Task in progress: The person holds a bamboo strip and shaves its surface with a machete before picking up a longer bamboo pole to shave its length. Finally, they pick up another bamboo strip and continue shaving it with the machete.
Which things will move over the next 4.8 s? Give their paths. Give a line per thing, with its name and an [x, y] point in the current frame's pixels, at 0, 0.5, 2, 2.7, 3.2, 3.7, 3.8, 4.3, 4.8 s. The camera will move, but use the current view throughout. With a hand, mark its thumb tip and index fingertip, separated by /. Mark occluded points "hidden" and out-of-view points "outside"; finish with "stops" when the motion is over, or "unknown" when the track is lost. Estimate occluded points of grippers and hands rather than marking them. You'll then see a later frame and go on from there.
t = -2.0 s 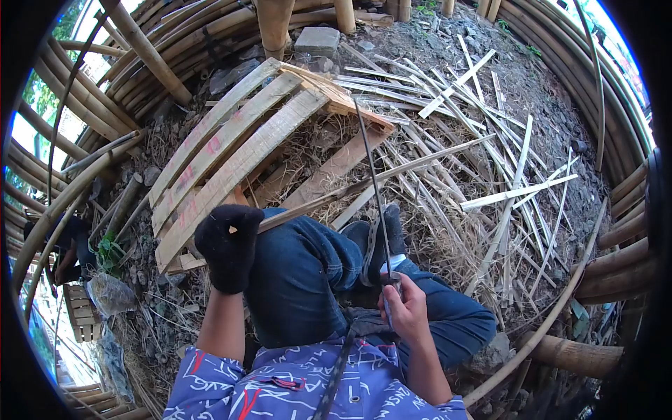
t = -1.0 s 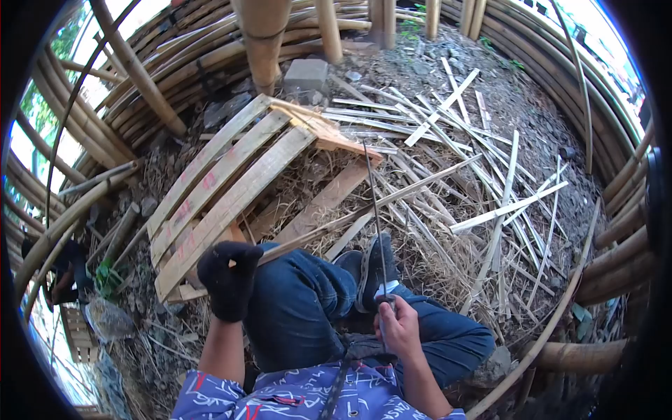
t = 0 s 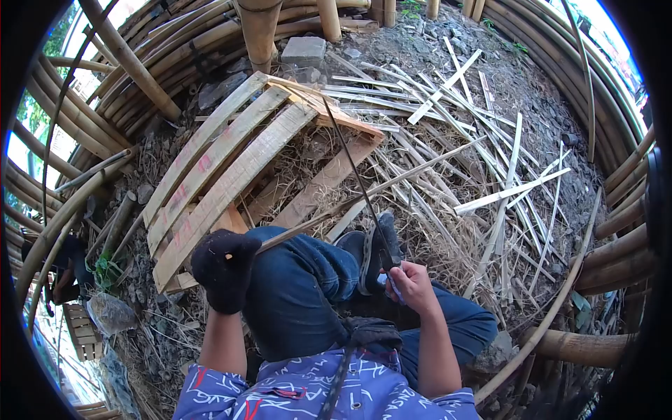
thin bamboo strip: [357, 197] [356, 198] [346, 206] [362, 200] [362, 199] [362, 200] [365, 197] [356, 198] [357, 199]
machete: [369, 204] [373, 208] [360, 185] [377, 196] [367, 189] [385, 196] [378, 201] [364, 196] [394, 188]
left hand: [248, 235]/[242, 240] [246, 235]/[240, 239] [258, 261]/[253, 250] [281, 251]/[267, 248] stops
right hand: [389, 265]/[392, 280] [397, 274]/[398, 285] [385, 263]/[387, 278] [392, 271]/[392, 280] [383, 258]/[384, 273] [395, 272]/[380, 280] [390, 277]/[380, 287] [382, 276]/[388, 285] [400, 254]/[403, 270]

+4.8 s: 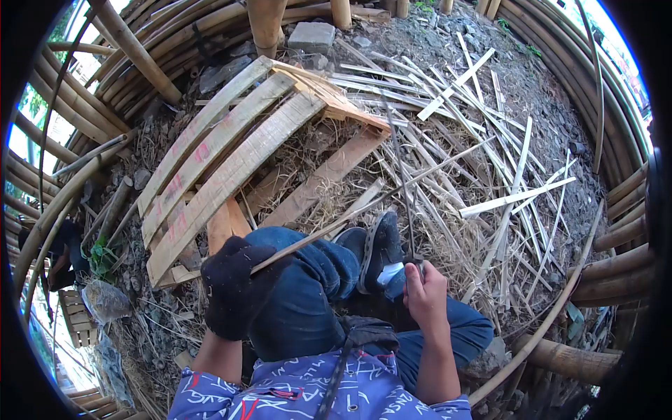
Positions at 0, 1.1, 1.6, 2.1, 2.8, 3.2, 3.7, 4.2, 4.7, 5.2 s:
thin bamboo strip: [368, 206] [371, 204] [380, 199] [373, 203] [363, 203] [361, 204] [367, 206] [390, 195] [416, 186] [429, 189]
machete: [404, 191] [415, 214] [419, 205] [442, 216] [362, 186] [381, 190] [417, 197] [386, 222] [419, 227] [378, 212]
right hand: [407, 262]/[408, 278] [420, 269]/[416, 283] [432, 283]/[416, 293] [439, 270]/[437, 283] [390, 255]/[394, 271] [401, 256]/[404, 273] [421, 256]/[417, 274] [407, 276]/[406, 290] [421, 278]/[411, 297] [394, 278]/[394, 292]

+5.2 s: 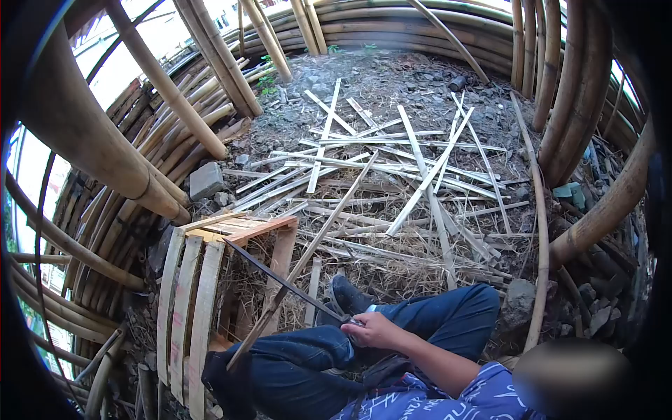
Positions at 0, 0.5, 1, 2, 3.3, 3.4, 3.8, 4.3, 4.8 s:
thin bamboo strip: [307, 255] [306, 256] [304, 259] [274, 303] [280, 291] [280, 290] [278, 293] [281, 291] [283, 291]
machete: [297, 291] [297, 291] [361, 265] [301, 273] [343, 258] [338, 260] [286, 295] [288, 292] [292, 282]
left hand: [246, 354]/[236, 355] [248, 353]/[239, 353] [247, 355]/[237, 357] [248, 370]/[243, 368] [250, 363]/[243, 356] [250, 363]/[243, 356] [249, 362]/[241, 357] stops
right hand: [340, 325]/[357, 332] [340, 327]/[357, 339] [381, 300]/[388, 316] [348, 321]/[361, 338] [364, 291]/[378, 303] [365, 293]/[377, 307] [333, 329]/[347, 335] [337, 326]/[353, 329] [333, 312]/[351, 319]

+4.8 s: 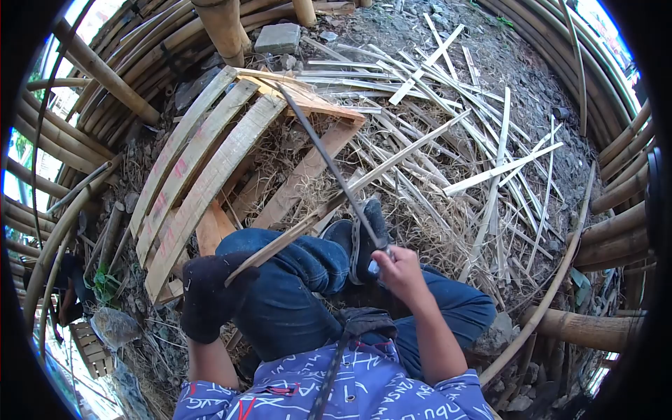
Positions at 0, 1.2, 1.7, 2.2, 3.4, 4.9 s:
thin bamboo strip: [344, 197] [351, 182] [349, 188] [348, 187] [352, 182] [345, 182]
machete: [344, 187] [375, 165] [405, 153] [402, 152] [389, 164] [404, 165]
left hand: [250, 268]/[246, 263] [255, 263]/[248, 252] [253, 266]/[247, 253] [254, 265]/[247, 253] [250, 263]/[243, 248] [246, 261]/[237, 246]
right hand: [374, 246]/[382, 261] [399, 223]/[407, 244] [408, 203]/[409, 228] [410, 199]/[412, 222] [411, 206]/[419, 226] [423, 197]/[423, 219]

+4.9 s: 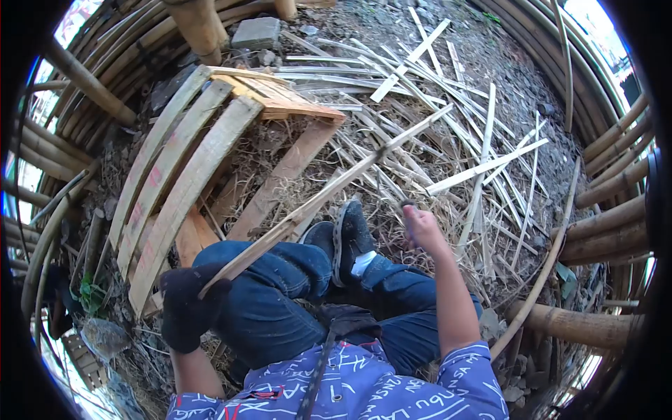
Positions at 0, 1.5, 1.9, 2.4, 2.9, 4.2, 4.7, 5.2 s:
thin bamboo strip: [326, 193] [323, 198] [326, 194] [327, 189] [326, 191] [326, 187] [321, 197] [311, 219]
machete: [386, 168] [390, 176] [373, 167] [388, 163] [386, 172] [417, 167] [405, 184] [393, 204]
left hand: [226, 280]/[216, 266] [226, 280]/[216, 267] [222, 279]/[215, 267] [223, 274]/[214, 260] [218, 273]/[211, 260] [221, 268]/[218, 254] [234, 276]/[224, 259] [241, 281]/[229, 270]
right hand: [407, 201]/[407, 223] [394, 208]/[393, 231] [394, 210]/[397, 229] [399, 202]/[402, 222] [398, 203]/[401, 226] [416, 190]/[414, 213] [400, 225]/[395, 248] [391, 267]/[384, 284]

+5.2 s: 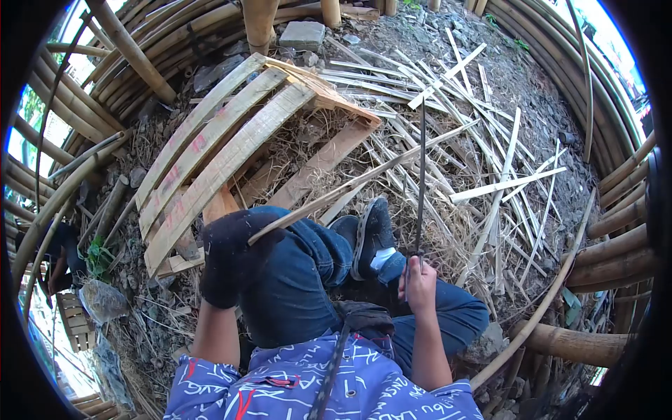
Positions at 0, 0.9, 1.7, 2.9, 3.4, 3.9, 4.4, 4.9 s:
thin bamboo strip: [359, 181] [359, 193] [345, 198] [352, 189] [359, 185] [366, 181] [371, 179] [356, 185]
machete: [421, 194] [360, 186] [373, 185] [367, 188] [357, 178] [394, 183] [398, 183] [369, 184]
left hand: [284, 230]/[276, 217] [283, 254]/[272, 237] [268, 259]/[253, 243] [274, 250]/[264, 233] [272, 242]/[262, 228] stops
right hand: [414, 252]/[405, 270] [377, 265]/[375, 285] [387, 267]/[378, 286] [386, 260]/[389, 279] [382, 265]/[387, 275] [409, 242]/[405, 248] [409, 237]/[406, 243] [398, 243]/[405, 239]

